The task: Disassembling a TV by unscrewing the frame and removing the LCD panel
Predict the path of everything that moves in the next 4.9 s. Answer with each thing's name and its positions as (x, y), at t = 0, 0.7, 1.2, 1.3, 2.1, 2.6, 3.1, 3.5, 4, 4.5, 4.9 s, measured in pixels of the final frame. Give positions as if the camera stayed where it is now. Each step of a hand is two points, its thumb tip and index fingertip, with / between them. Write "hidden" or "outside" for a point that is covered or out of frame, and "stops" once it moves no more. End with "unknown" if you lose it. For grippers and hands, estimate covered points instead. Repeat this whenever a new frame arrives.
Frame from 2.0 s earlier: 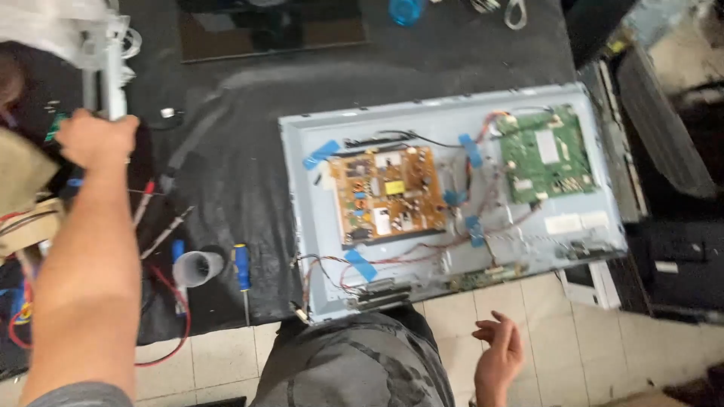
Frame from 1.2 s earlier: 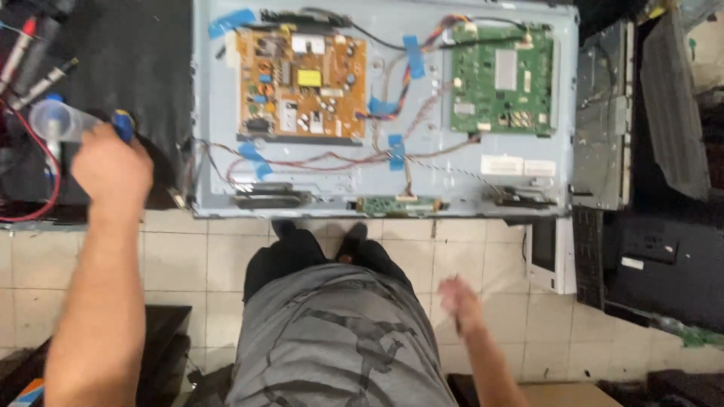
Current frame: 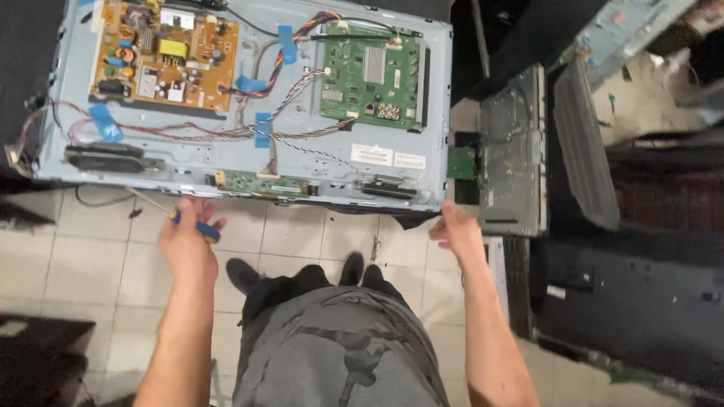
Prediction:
blue and yellow screwdriver: (181, 217) (204, 212) (235, 203) (234, 203) (296, 264) (429, 263) (474, 225) (472, 212) (478, 217) (480, 204) (477, 205)
left hand: (185, 200)/(194, 202) (216, 190)/(222, 211) (257, 187)/(251, 211) (256, 187)/(251, 213) (301, 248)/(308, 259) (439, 261)/(426, 264) (477, 223)/(470, 220) (471, 208)/(464, 211) (476, 212)/(468, 217) (478, 197)/(468, 205) (477, 198)/(467, 206)
right hand: (444, 201)/(433, 227) (383, 193)/(382, 185) (271, 177)/(256, 169) (272, 177)/(256, 169) (334, 97)/(319, 80) (454, 236)/(441, 236) (461, 203)/(446, 211) (447, 202)/(438, 209) (451, 210)/(443, 218) (449, 194)/(443, 204) (450, 196)/(443, 205)

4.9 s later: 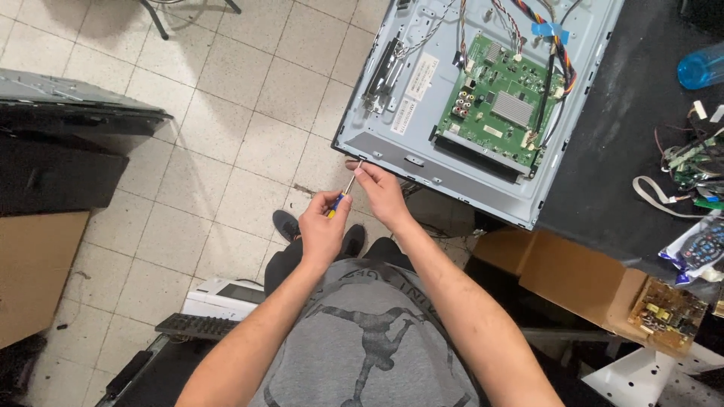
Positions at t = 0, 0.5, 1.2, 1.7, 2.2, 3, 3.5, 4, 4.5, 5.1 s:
blue and yellow screwdriver: (339, 199) (343, 199) (345, 206) (345, 204) (343, 201) (403, 232) (391, 224) (397, 224) (391, 220) (399, 229)
left hand: (347, 198)/(340, 192) (352, 198)/(342, 192) (345, 184)/(355, 203) (348, 183)/(351, 211) (355, 193)/(349, 200) (410, 230)/(401, 233) (400, 221)/(391, 219) (397, 217)/(400, 222) (394, 216)/(393, 215) (401, 210)/(406, 220)
right hand: (357, 169)/(348, 162) (357, 168)/(348, 162) (351, 176)/(342, 170) (348, 174)/(347, 175) (348, 176)/(351, 176) (423, 209)/(415, 205) (411, 192)/(405, 187) (410, 189)/(406, 183) (407, 187)/(405, 183) (412, 197)/(402, 193)

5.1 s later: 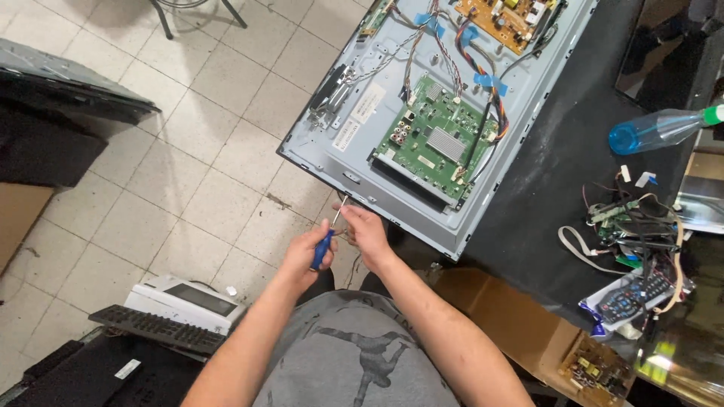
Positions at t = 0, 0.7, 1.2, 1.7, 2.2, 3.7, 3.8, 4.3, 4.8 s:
blue and yellow screwdriver: (327, 239) (327, 237) (327, 236) (326, 242) (370, 261) (376, 269) (377, 266) (373, 265) (374, 283)
left hand: (330, 220)/(336, 232) (325, 217)/(335, 236) (333, 220)/(335, 231) (330, 235)/(331, 246) (376, 260)/(374, 268) (384, 250)/(385, 262) (392, 258)/(381, 263) (383, 254)/(375, 263) (378, 268)/(380, 285)
right hand: (342, 209)/(335, 205) (332, 207)/(335, 214) (332, 205)/(334, 215) (348, 202)/(339, 207) (389, 236)/(382, 228) (384, 238)/(387, 249) (381, 236)/(388, 250) (387, 234)/(385, 241) (406, 242)/(396, 240)

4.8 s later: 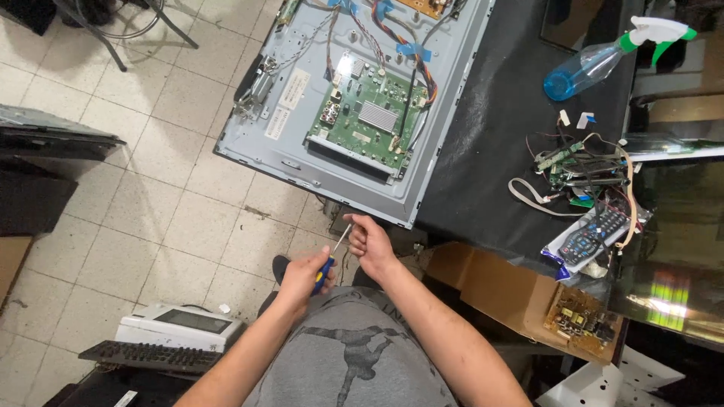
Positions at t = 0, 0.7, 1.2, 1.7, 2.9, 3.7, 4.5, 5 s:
blue and yellow screwdriver: (328, 262) (384, 264) (386, 262) (388, 269) (387, 264) (262, 240) outside outside
open TV chassis with circuit boards: (376, 31) (376, 31) (376, 31) (376, 31) (376, 31) (376, 31) (308, 63) (310, 127)
left hand: (329, 246)/(336, 264) (387, 257)/(386, 264) (399, 259)/(382, 259) (389, 252)/(399, 266) (394, 258)/(389, 265) (262, 213)/(272, 211) outside outside
right hand: (355, 217)/(346, 217) (397, 235)/(389, 231) (398, 234)/(389, 230) (397, 237)/(384, 235) (393, 229)/(392, 237) (427, 224)/(413, 240) (170, 170)/(172, 193) unknown

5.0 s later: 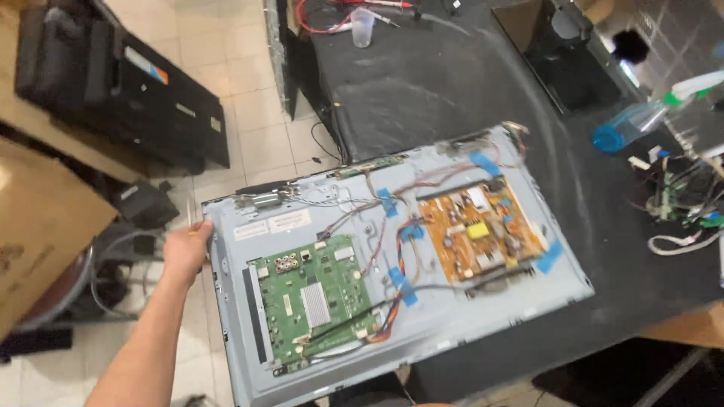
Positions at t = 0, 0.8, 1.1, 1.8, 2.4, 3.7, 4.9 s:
blue and yellow screwdriver: (190, 223) (152, 287) outside (149, 281) (167, 274) (175, 314) (188, 321)
open TV chassis with circuit boards: (390, 266) (392, 245) (397, 251) (346, 209) (345, 205) (362, 199) (362, 199)
left hand: (208, 223)/(202, 226) (163, 279)/(174, 302) outside (162, 266)/(175, 262) (186, 273)/(193, 271) (181, 310)/(182, 309) (185, 296)/(204, 308)

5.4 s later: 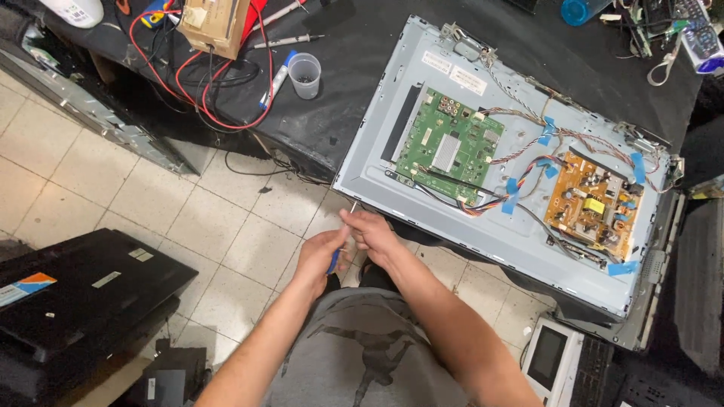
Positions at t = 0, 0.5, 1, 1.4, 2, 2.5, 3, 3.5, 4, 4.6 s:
blue and yellow screwdriver: (338, 246) (335, 245) (365, 267) (394, 263) (394, 262) (391, 265) (396, 268) (395, 266) (395, 275) (394, 264)
left hand: (349, 227)/(346, 235) (334, 225)/(348, 242) (365, 251)/(372, 265) (396, 257)/(396, 259) (402, 261)/(394, 259) (390, 247)/(401, 262) (397, 247)/(401, 266) (413, 258)/(396, 260) (400, 261)/(397, 269) (405, 265)/(392, 262)
right hand: (340, 212)/(349, 224) (357, 202)/(348, 203) (395, 238)/(391, 242) (411, 232)/(401, 226) (409, 233)/(402, 229) (400, 240)/(391, 236) (401, 237)/(401, 243) (395, 237)/(403, 246) (412, 229)/(405, 237) (410, 236)/(404, 233)

